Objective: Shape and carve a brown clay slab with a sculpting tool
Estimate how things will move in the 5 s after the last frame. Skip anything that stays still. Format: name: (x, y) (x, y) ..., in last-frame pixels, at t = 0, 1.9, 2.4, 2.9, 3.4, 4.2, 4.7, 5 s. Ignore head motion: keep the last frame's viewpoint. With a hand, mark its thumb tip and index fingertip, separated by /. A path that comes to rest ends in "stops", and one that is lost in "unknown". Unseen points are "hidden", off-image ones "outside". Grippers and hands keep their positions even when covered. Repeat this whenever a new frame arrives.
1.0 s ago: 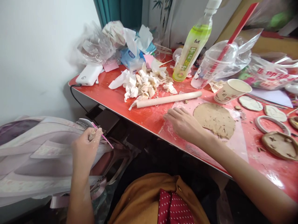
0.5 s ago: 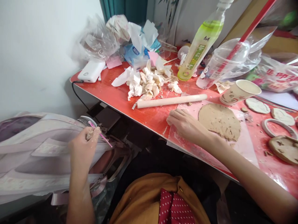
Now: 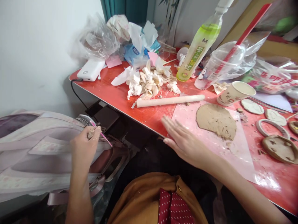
thin pink stick: (102, 134) (104, 135) (128, 143) (158, 153) (170, 142) (189, 123) stops
gray clay-covered sculpting knife: (91, 134) (94, 136) (122, 140) (156, 144) (163, 154) (208, 110) (247, 114) (258, 114)
right hand: (166, 147)/(161, 125) (133, 150)/(133, 147) (168, 186)/(157, 172) unknown

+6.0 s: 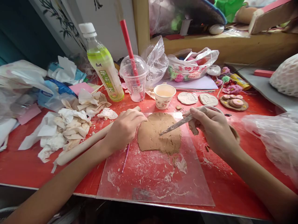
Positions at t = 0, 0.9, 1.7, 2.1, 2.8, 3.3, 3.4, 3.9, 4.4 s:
gray clay-covered sculpting knife: (183, 122) (187, 120) (198, 116) (198, 117) (211, 113) (200, 115) stops
left hand: (139, 122)/(148, 121) (145, 134)/(155, 137) (140, 134)/(149, 140) (154, 90)/(165, 93) (149, 135)/(165, 137) (144, 140)/(155, 135) (144, 145)/(159, 140) (139, 143)/(151, 136) (142, 140)/(154, 136)
right hand: (192, 109)/(188, 119) (197, 108)/(202, 118) (209, 107)/(215, 118) (212, 108)/(217, 119) (232, 100)/(234, 113) (216, 106)/(219, 115) (215, 108)/(220, 114) (217, 106)/(219, 114) (217, 104)/(219, 115)

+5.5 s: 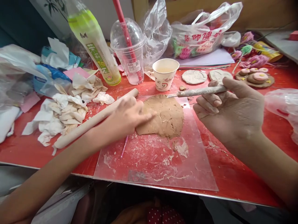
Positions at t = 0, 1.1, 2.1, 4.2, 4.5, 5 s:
gray clay-covered sculpting knife: (201, 91) (204, 90) (209, 85) (208, 86) (209, 85) (203, 91)
left hand: (144, 119)/(157, 115) (161, 126)/(172, 123) (161, 123)/(174, 118) (159, 128)/(172, 126) (149, 125)/(164, 128) (134, 129)/(152, 129)
right hand: (224, 80)/(224, 88) (226, 78)/(226, 88) (232, 75)/(234, 81) (229, 77)/(238, 82) (230, 77)/(240, 84) (225, 80)/(225, 86)

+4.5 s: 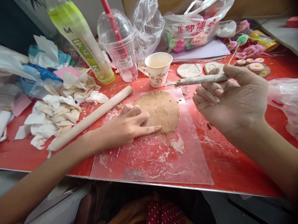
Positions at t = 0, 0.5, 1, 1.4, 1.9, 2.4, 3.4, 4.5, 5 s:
gray clay-covered sculpting knife: (202, 80) (196, 85) (195, 85) (193, 89) (192, 90) (195, 87) (192, 90) (189, 102) (168, 114)
left hand: (143, 123)/(159, 125) (128, 128)/(147, 127) (127, 125)/(141, 127) (129, 123)/(145, 124) (128, 127)/(142, 128) (128, 129)/(134, 130) (131, 120)/(141, 119) (127, 114)/(137, 110) (123, 141)/(137, 131)
right hand: (222, 70)/(232, 77) (217, 74)/(217, 79) (216, 72)/(216, 80) (214, 73)/(217, 83) (213, 74)/(219, 84) (220, 69)/(225, 78) (209, 79)/(210, 85) (203, 83)/(197, 88) (178, 96)/(175, 103)

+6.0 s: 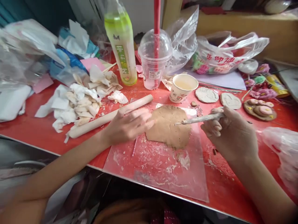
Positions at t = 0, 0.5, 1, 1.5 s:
gray clay-covered sculpting knife: (203, 119) (197, 124) (198, 129) (187, 122)
left hand: (144, 125)/(155, 123) (141, 117)/(143, 106) (152, 169)/(157, 163) (163, 193)/(187, 199)
right hand: (221, 108)/(221, 118) (197, 124)/(202, 125) (198, 124)/(202, 132) (182, 124)/(181, 123)

